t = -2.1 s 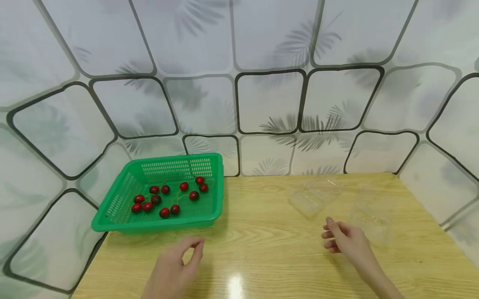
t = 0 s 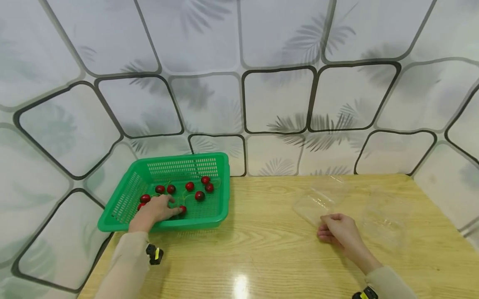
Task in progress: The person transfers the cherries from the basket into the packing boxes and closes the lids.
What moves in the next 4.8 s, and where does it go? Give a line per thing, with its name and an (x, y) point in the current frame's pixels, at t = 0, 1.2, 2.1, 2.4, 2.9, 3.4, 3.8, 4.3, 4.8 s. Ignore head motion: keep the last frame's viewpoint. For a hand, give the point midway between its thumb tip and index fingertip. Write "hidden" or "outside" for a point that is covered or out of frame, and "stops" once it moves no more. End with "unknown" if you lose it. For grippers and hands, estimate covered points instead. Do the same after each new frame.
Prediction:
clear plastic clamshell box: (320, 202) (313, 214) (309, 215) (307, 217) (303, 219) (302, 220) (300, 221) (295, 224) (291, 226)
pair of red cherries: (178, 212) (178, 214) (176, 207) (180, 204) (189, 203) (202, 206) (219, 216) (255, 237) (268, 245)
left hand: (179, 205) (179, 203) (176, 198) (177, 194) (184, 194) (196, 197) (213, 208) (250, 229) (262, 236)
right hand: (321, 217) (322, 239) (320, 240) (318, 242) (313, 245) (310, 250) (308, 251) (306, 255) (303, 258)

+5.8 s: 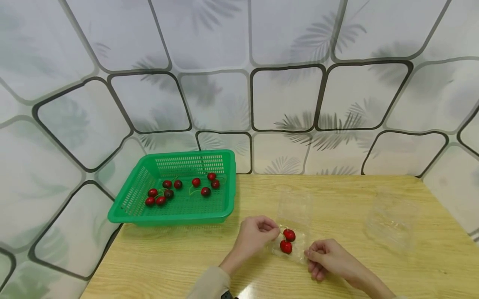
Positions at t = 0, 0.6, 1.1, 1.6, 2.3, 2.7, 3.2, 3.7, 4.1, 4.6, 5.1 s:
pair of red cherries: (287, 241) (291, 243) (296, 244) stops
left hand: (279, 231) (280, 232) (281, 233) (283, 235) (282, 239) (284, 240) (280, 239) (261, 238) (247, 224) (225, 201) (214, 197)

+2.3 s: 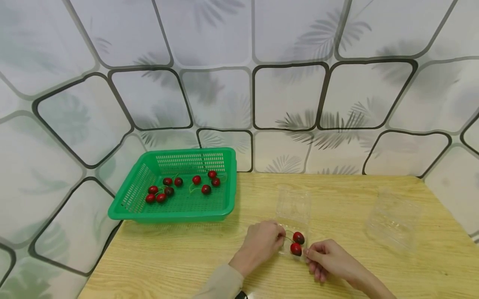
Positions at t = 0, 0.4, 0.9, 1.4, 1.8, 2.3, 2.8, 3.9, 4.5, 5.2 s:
left hand: (282, 238) (284, 239) (280, 238) (261, 237) (247, 223) (225, 199) (215, 195) (200, 194) (201, 197) (199, 197)

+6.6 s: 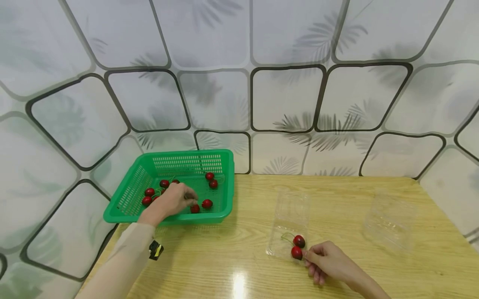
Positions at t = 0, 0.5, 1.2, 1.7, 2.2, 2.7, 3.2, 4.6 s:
pair of red cherries: (201, 206) (198, 207) (197, 201) (200, 200) (198, 193) (204, 190) (215, 190) (248, 211)
left hand: (198, 202) (194, 203) (192, 197) (194, 195) (193, 191) (198, 188) (204, 189) (236, 210)

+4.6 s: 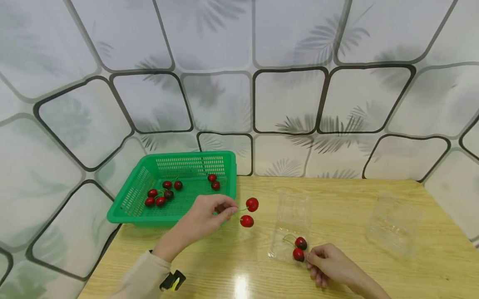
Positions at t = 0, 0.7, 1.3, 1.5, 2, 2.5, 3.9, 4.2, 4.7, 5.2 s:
pair of red cherries: (249, 213) (268, 232) (278, 242) (280, 242) (285, 245) (288, 246) stops
left hand: (238, 211) (257, 230) (268, 240) (271, 241) (276, 242) (281, 243) (276, 248) (277, 247) (269, 225) (246, 219)

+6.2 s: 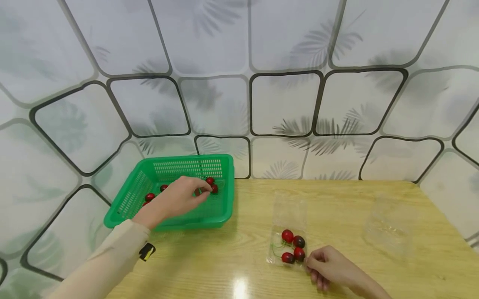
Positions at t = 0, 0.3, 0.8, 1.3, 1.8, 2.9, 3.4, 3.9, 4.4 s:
left hand: (211, 194) (198, 182) (180, 173) (175, 176) (172, 184) (164, 195) (169, 199) (167, 197) (171, 189)

